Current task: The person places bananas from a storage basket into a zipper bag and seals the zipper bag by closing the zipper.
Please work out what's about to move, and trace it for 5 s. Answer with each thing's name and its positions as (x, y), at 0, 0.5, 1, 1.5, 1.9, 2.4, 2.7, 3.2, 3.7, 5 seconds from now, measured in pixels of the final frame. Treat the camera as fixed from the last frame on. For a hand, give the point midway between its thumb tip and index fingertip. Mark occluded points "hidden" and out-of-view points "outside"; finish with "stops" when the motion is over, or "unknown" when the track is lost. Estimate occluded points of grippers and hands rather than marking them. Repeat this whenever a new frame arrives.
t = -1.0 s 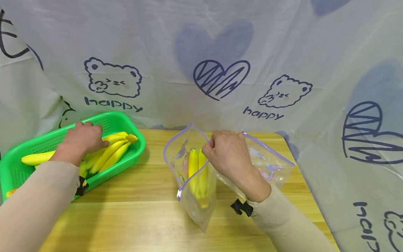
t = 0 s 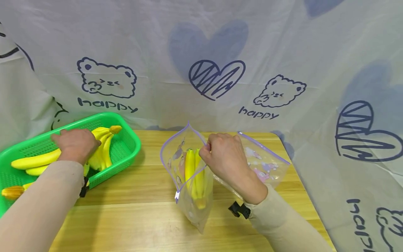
clear zipper bag with purple zip: (190, 178) (189, 178) (190, 178) (190, 178) (191, 179) (191, 179) (191, 180) (189, 180) (189, 182) (178, 192)
yellow banana bunch: (101, 147) (109, 141) (108, 139) (103, 136) (99, 128) (101, 122) (102, 120) (123, 132) (148, 149) (163, 174)
left hand: (96, 141) (106, 142) (99, 133) (98, 133) (99, 126) (101, 121) (99, 120) (119, 126) (148, 143) (170, 142)
right hand: (209, 150) (208, 151) (208, 152) (208, 153) (209, 154) (209, 154) (209, 154) (207, 154) (205, 155) (187, 172)

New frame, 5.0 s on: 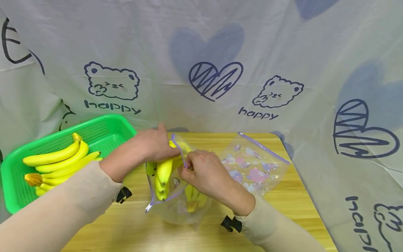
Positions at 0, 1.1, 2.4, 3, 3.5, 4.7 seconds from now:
clear zipper bag with purple zip: (178, 188) (185, 181) (175, 176) (176, 172) (172, 175) (190, 182)
yellow banana bunch: (164, 170) (177, 173) (170, 171) (171, 165) (170, 171) (190, 176)
yellow banana bunch: (195, 196) (195, 196) (179, 196) (180, 190) (171, 192) (191, 203)
left hand: (171, 141) (150, 164) (166, 147) (153, 160) (133, 160) (154, 157)
right hand: (187, 168) (202, 152) (197, 134) (202, 138) (215, 152) (231, 160)

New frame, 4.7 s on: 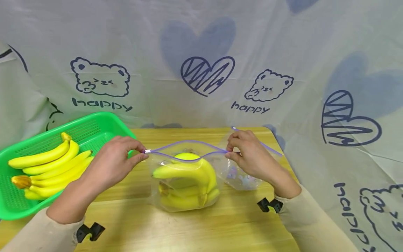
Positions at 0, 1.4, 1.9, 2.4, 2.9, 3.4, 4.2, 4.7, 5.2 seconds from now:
yellow banana bunch: (185, 172) (180, 176) (176, 175) (177, 175) (176, 175) (176, 175) (177, 175) (179, 173) (178, 171)
yellow banana bunch: (188, 198) (188, 196) (185, 196) (185, 196) (180, 197) stops
left hand: (148, 154) (161, 158) (156, 156) (152, 159) (152, 157) (154, 158) (144, 159) (146, 154) (147, 154)
right hand: (225, 154) (167, 154) (162, 154) (166, 155) (171, 155) (170, 155) (182, 155) (190, 152) (191, 152)

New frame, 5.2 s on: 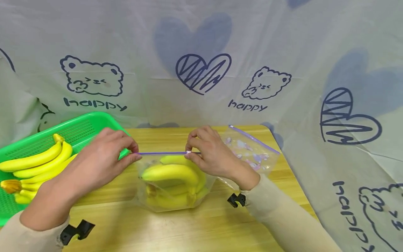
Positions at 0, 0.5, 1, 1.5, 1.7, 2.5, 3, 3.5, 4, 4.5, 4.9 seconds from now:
clear zipper bag with purple zip: (175, 181) (172, 181) (173, 179) (168, 178) (167, 178) (163, 179) (164, 177) (164, 176) (165, 175) (168, 167) (169, 146)
yellow banana bunch: (174, 173) (171, 174) (171, 172) (167, 171) (167, 171) (163, 172) (164, 170) (164, 169) (165, 168) (168, 158) (169, 140)
yellow banana bunch: (173, 198) (170, 198) (170, 198) (168, 197) (168, 197) (165, 197) (165, 195) (165, 195) (166, 194) (169, 186) (170, 162)
left hand: (140, 155) (136, 155) (134, 152) (126, 155) (124, 155) (117, 157) (118, 155) (118, 155) (119, 154) (126, 141) (130, 125)
right hand: (187, 153) (186, 152) (184, 152) (189, 151) (194, 150) (209, 149) (209, 147) (209, 147) (210, 146) (209, 137) (210, 125)

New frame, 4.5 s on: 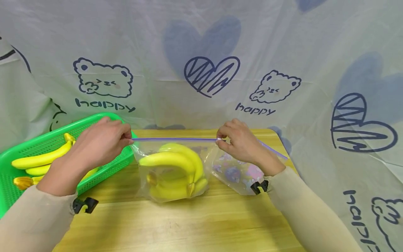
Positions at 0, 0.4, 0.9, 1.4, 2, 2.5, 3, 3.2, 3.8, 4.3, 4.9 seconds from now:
clear zipper bag with purple zip: (174, 169) (176, 148) (175, 146) (176, 139) (178, 154) (178, 166) (177, 172) (177, 175) (177, 176) (174, 159) (172, 146)
yellow banana bunch: (174, 160) (176, 142) (175, 139) (175, 134) (174, 163) (175, 176) (175, 184) (175, 187) (178, 189) (176, 169) (174, 155)
yellow banana bunch: (175, 188) (177, 164) (176, 163) (175, 150) (179, 147) (177, 152) (177, 153) (177, 155) (177, 156) (175, 141) (172, 130)
left hand: (134, 142) (138, 126) (139, 123) (140, 123) (137, 161) (137, 189) (139, 197) (139, 204) (168, 188) (166, 167) (162, 153)
right hand: (216, 140) (217, 127) (215, 125) (216, 125) (217, 154) (216, 180) (214, 191) (214, 195) (199, 185) (192, 166) (188, 153)

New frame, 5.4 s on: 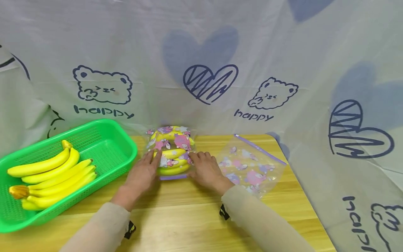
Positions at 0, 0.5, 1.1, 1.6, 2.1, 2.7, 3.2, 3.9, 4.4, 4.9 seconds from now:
clear zipper bag with purple zip: (247, 167) (247, 167) (247, 167) (247, 167) (247, 168) (243, 180) (218, 199) (214, 203) (205, 208) (185, 223)
left hand: (159, 160) (155, 158) (158, 160) (161, 163) (160, 163) (160, 163) (161, 165) (200, 204) (183, 212) (179, 220)
right hand: (188, 162) (187, 162) (195, 161) (215, 163) (227, 171) (220, 192) (203, 205) (230, 184) (220, 203) (202, 224)

